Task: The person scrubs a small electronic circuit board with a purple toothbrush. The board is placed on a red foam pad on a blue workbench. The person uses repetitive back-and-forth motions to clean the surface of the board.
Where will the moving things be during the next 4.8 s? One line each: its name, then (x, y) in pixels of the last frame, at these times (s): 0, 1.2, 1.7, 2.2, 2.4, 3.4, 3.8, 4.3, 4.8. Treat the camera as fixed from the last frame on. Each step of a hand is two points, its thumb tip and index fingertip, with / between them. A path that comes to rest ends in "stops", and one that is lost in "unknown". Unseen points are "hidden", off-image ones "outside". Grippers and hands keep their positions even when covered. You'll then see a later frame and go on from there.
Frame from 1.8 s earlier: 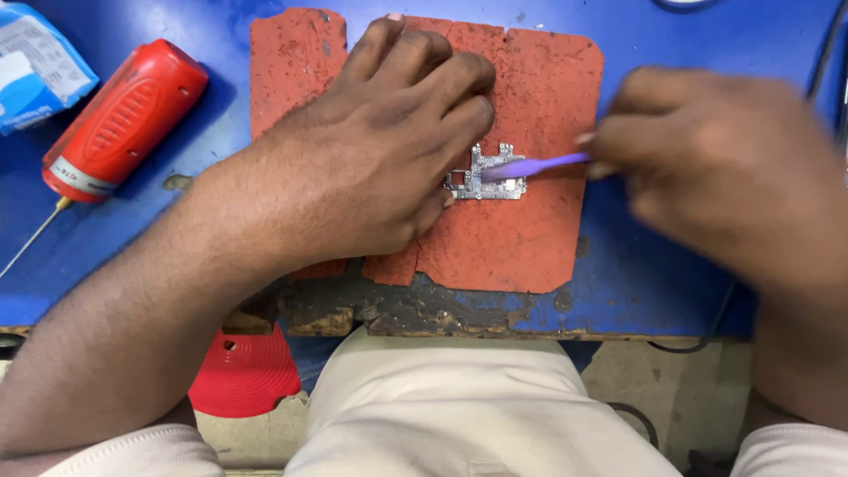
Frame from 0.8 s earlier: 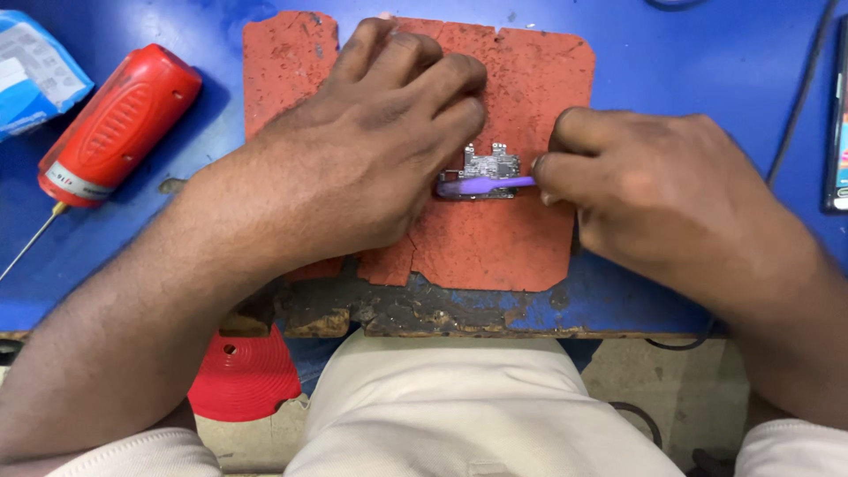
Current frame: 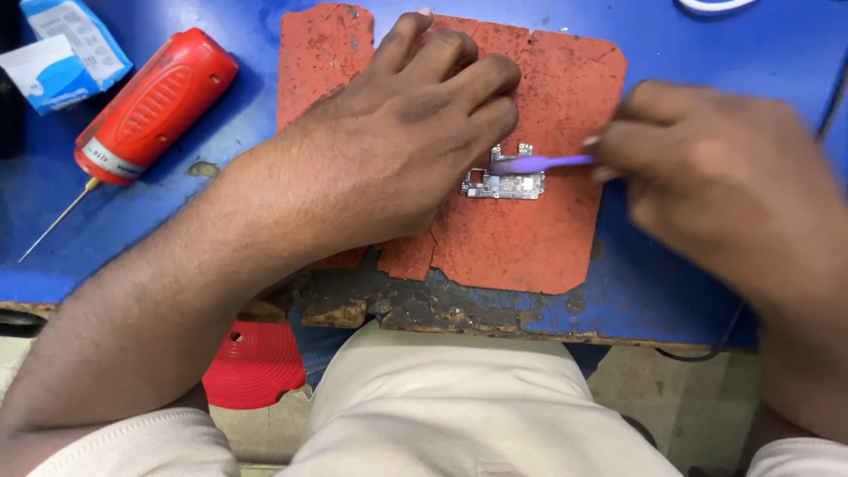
purple toothbrush: (572, 160) (581, 144) (578, 146) (547, 171) (592, 153) (572, 154) (554, 163) (548, 165) (577, 151)
left hand: (454, 152)/(472, 124) (454, 152)/(487, 112) stops
right hand: (626, 157)/(595, 148) (641, 135)/(611, 136) (636, 131)/(607, 135) (603, 174)/(586, 167) (653, 145)/(622, 140) (635, 156)/(610, 146) (622, 158)/(591, 152) (618, 170)/(591, 164) (632, 138)/(607, 142)

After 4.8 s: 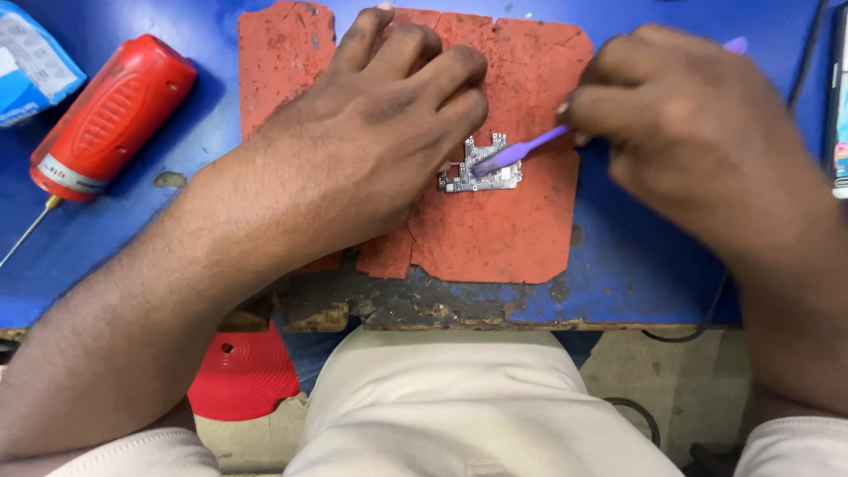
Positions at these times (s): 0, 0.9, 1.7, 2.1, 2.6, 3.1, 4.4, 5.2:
purple toothbrush: (549, 135) (573, 127) (524, 151) (555, 130) (551, 136) (545, 138) (563, 132) (529, 155)
right hand: (602, 119)/(577, 123) (635, 105)/(596, 99) (581, 141)/(565, 138) (615, 114)/(589, 112) (610, 122)/(585, 120) (604, 131)/(579, 130) (626, 127)/(592, 117) (594, 142)/(571, 140)

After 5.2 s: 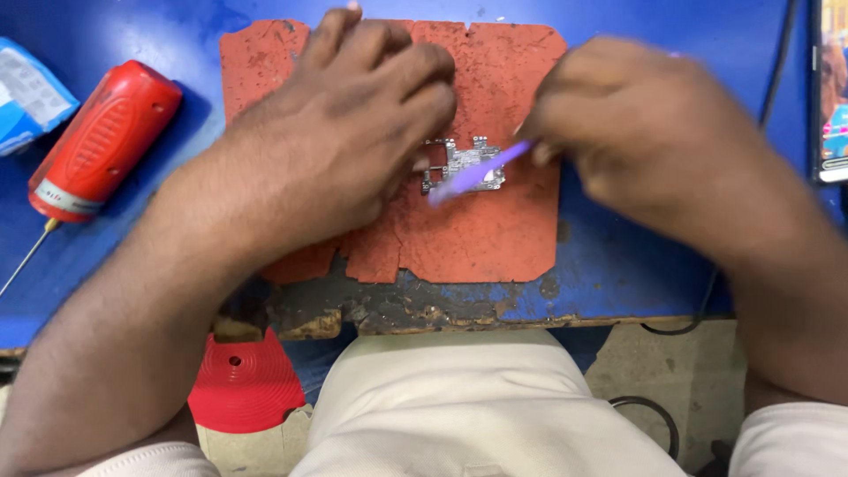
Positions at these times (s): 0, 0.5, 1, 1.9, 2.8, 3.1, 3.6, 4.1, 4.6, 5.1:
purple toothbrush: (509, 154) (623, 108) (412, 132) (404, 117) (427, 139) (430, 145) (421, 134) (406, 119) (423, 136) (434, 145)
left hand: (413, 159)/(432, 108) (520, 110)/(545, 71) (394, 111)/(358, 88) (365, 88)/(354, 72) (401, 109)/(387, 101) (388, 118)/(387, 111) (398, 103)/(384, 92) (361, 94)/(352, 84) (387, 116)/(383, 100) (398, 134)/(387, 113)
right hand: (572, 138)/(547, 137) (521, 147)/(548, 117) (596, 45)/(581, 41) (561, 89)/(529, 78) (549, 105)/(512, 95) (544, 117)/(510, 103) (538, 111)/(513, 105) (544, 118)/(511, 107) (546, 125)/(507, 114) (539, 125)/(503, 110)

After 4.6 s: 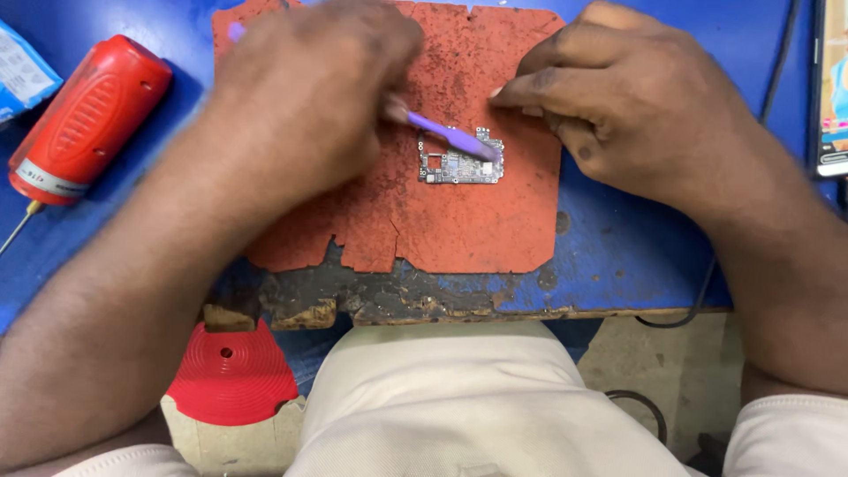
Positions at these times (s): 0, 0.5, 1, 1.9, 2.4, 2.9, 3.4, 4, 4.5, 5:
purple toothbrush: (421, 122) (432, 132) (402, 119) (397, 108) (413, 128) (417, 136) (418, 130) (424, 129) (406, 118) (419, 129)
left hand: (385, 101)/(381, 84) (396, 120)/(385, 98) (357, 102)/(353, 87) (361, 82)/(347, 67) (377, 99)/(381, 78) (380, 101)/(377, 88) (377, 94)/(378, 85) (386, 100)/(383, 86) (371, 95)/(357, 77) (386, 103)/(382, 84)
right hand: (547, 113)/(508, 100) (539, 113)/(504, 96) (531, 116)/(506, 100) (528, 115)/(505, 99) (528, 117)/(505, 101) (536, 119)/(505, 105) (537, 113)/(502, 100) (533, 116)/(503, 102) (536, 114)/(506, 104) (544, 111)/(498, 105)

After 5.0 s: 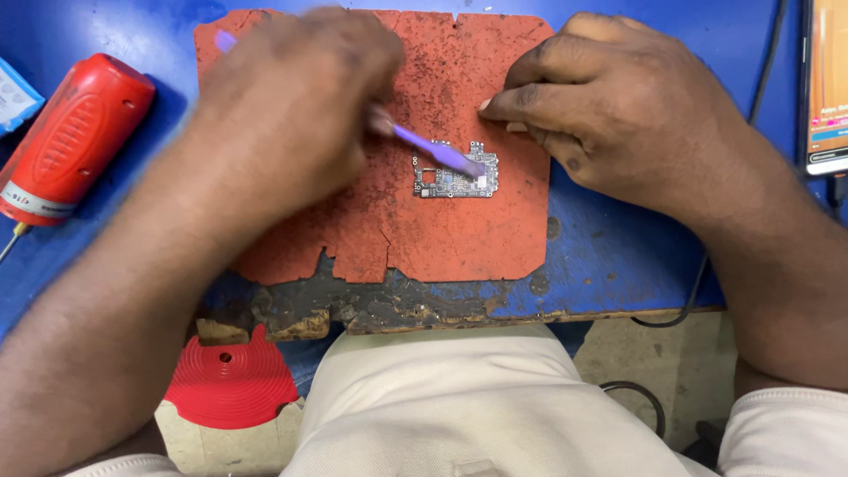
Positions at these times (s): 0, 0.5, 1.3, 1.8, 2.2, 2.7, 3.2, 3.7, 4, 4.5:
purple toothbrush: (408, 136) (420, 147) (413, 138) (411, 138) (406, 131) (404, 131) (423, 148) (391, 123) (405, 133) (417, 147)
left hand: (374, 111)/(369, 93) (374, 124)/(375, 108) (367, 117)/(365, 100) (368, 117)/(360, 102) (369, 113)/(360, 94) (353, 102)/(357, 84) (378, 125)/(378, 112) (358, 98)/(340, 82) (365, 115)/(352, 98) (373, 128)/(365, 116)
right hand: (533, 118)/(486, 113) (524, 122)/(490, 113) (521, 126)/(490, 113) (520, 130)/(495, 115) (515, 127)/(493, 112) (513, 123)/(493, 110) (517, 129)/(500, 116) (508, 129)/(498, 114) (512, 130)/(497, 116) (523, 129)/(491, 116)

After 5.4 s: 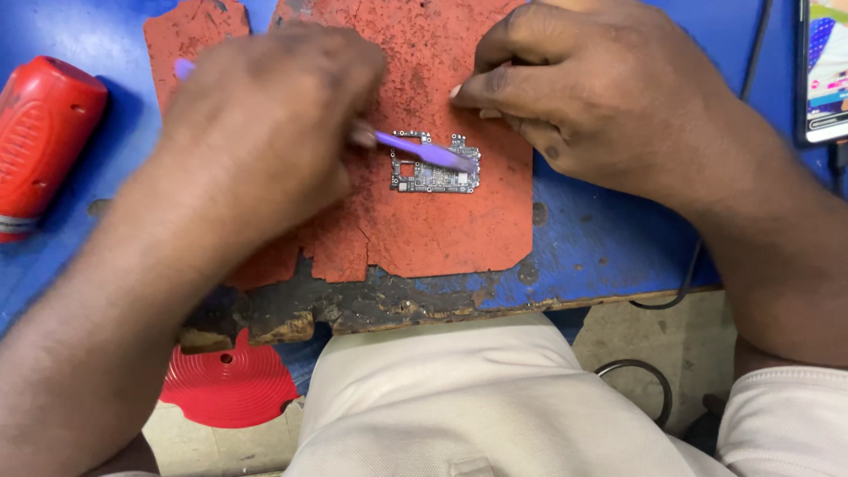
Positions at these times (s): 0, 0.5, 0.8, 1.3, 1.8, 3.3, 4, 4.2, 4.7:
purple toothbrush: (394, 140) (377, 124) (374, 123) (409, 149) (401, 150) (387, 140) (407, 161) (387, 141) (375, 121)
left hand: (349, 131)/(346, 107) (330, 102)/(316, 88) (319, 103)/(309, 90) (365, 134)/(365, 118) (358, 135)/(355, 120) (350, 118)/(340, 104) (357, 142)/(365, 121) (339, 122)/(333, 104) (313, 96)/(319, 80)

